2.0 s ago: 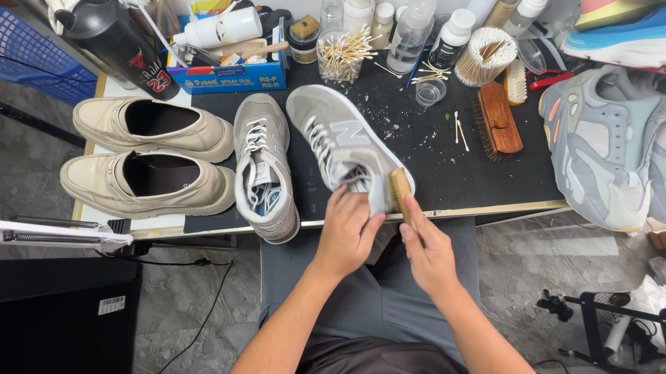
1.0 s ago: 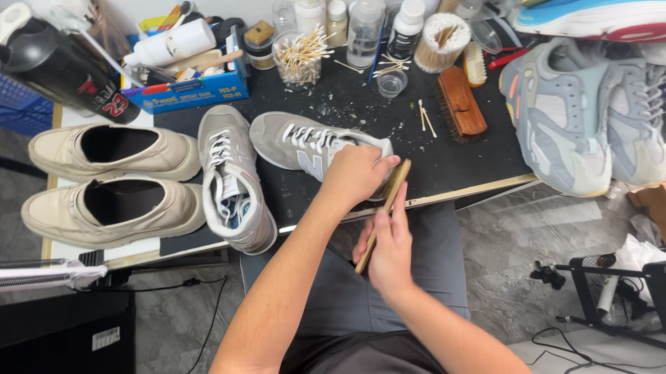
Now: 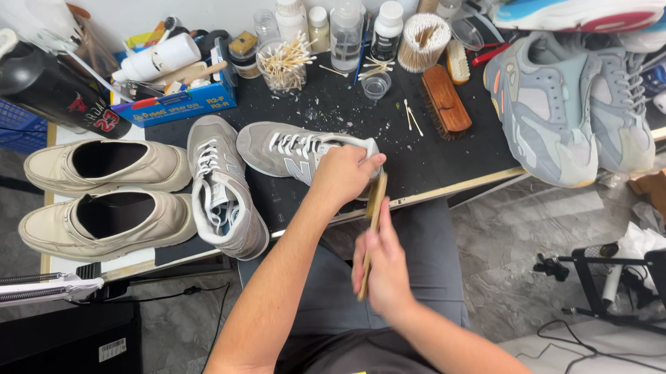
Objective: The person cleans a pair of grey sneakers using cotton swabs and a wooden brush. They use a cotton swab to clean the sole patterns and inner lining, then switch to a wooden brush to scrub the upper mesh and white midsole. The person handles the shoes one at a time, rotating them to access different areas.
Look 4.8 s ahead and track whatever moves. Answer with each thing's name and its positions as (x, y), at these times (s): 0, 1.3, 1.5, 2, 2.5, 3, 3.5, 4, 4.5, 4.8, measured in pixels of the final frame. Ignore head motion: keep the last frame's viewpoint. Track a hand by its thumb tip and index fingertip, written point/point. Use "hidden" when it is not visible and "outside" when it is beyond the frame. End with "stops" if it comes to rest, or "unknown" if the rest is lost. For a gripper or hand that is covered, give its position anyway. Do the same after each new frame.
grey suede New Balance sneaker: (308, 156) (311, 159) (311, 158) (311, 157) (312, 159) (311, 157) (312, 156) (311, 156) (339, 173) (338, 177)
long wooden-handled brush: (371, 235) (424, 182) (405, 185) (425, 180) (417, 183) (393, 186) (400, 183) (428, 182) (457, 161) (465, 158)
left hand: (383, 158)/(363, 171) (375, 166)/(370, 171) (375, 164)/(370, 173) (377, 162)/(369, 172) (377, 163)/(368, 173) (378, 163)/(367, 173) (380, 163)/(369, 173) (356, 182)/(341, 173) (390, 138)/(369, 148) (378, 153)/(367, 151)
right hand: (372, 231)/(390, 200) (413, 196)/(414, 176) (392, 198)/(395, 177) (405, 192)/(413, 173) (396, 195)/(401, 180) (375, 201)/(379, 185) (384, 195)/(384, 178) (412, 194)/(415, 175) (440, 169)/(448, 148) (442, 169)/(444, 147)

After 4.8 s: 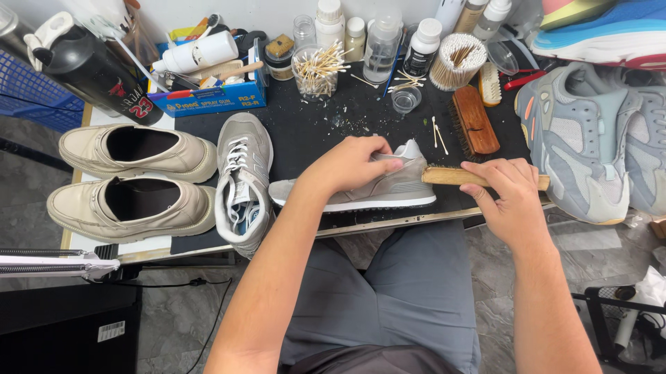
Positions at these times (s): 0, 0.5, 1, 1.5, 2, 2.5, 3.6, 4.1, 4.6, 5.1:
grey suede New Balance sneaker: (356, 186) (347, 184) (349, 184) (349, 185) (350, 185) (347, 186) (348, 189) (337, 195) (343, 191) (344, 188)
long wooden-handled brush: (485, 179) (430, 176) (452, 157) (446, 164) (426, 168) (451, 159) (431, 160) (410, 176) (462, 166) (440, 178)
left hand: (398, 166)/(386, 163) (387, 166)/(382, 159) stops
right hand: (461, 188)/(465, 166) (396, 195)/(408, 177) (413, 174)/(429, 157) (405, 185)/(417, 164) (399, 187)/(410, 166) (410, 178)/(423, 160) (398, 180)/(414, 159) (392, 190)/(405, 170) (416, 183)/(431, 164) (400, 197)/(418, 178)

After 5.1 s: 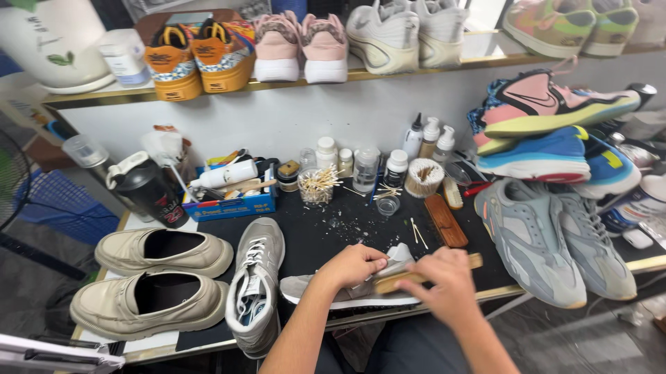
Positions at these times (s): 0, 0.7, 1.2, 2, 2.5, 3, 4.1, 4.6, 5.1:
grey suede New Balance sneaker: (352, 286) (355, 287) (356, 288) (358, 263) (352, 275) stops
long wooden-handled brush: (428, 273) (460, 261) (439, 272) (432, 299) (404, 303) (400, 309) (396, 311) (403, 309) (401, 306)
left hand: (383, 264)/(387, 261) (384, 263)/(389, 260) (386, 263)/(391, 259) (396, 274)/(392, 262) (411, 255)/(401, 256) (405, 248)/(398, 252) stops
right hand: (398, 290)/(411, 273) (425, 271)/(437, 257) (411, 280)/(423, 266) (437, 289)/(432, 277) (410, 285)/(412, 280) (404, 286)/(408, 278) (402, 286)/(403, 280) (408, 285)/(408, 279) (408, 285)/(406, 279)

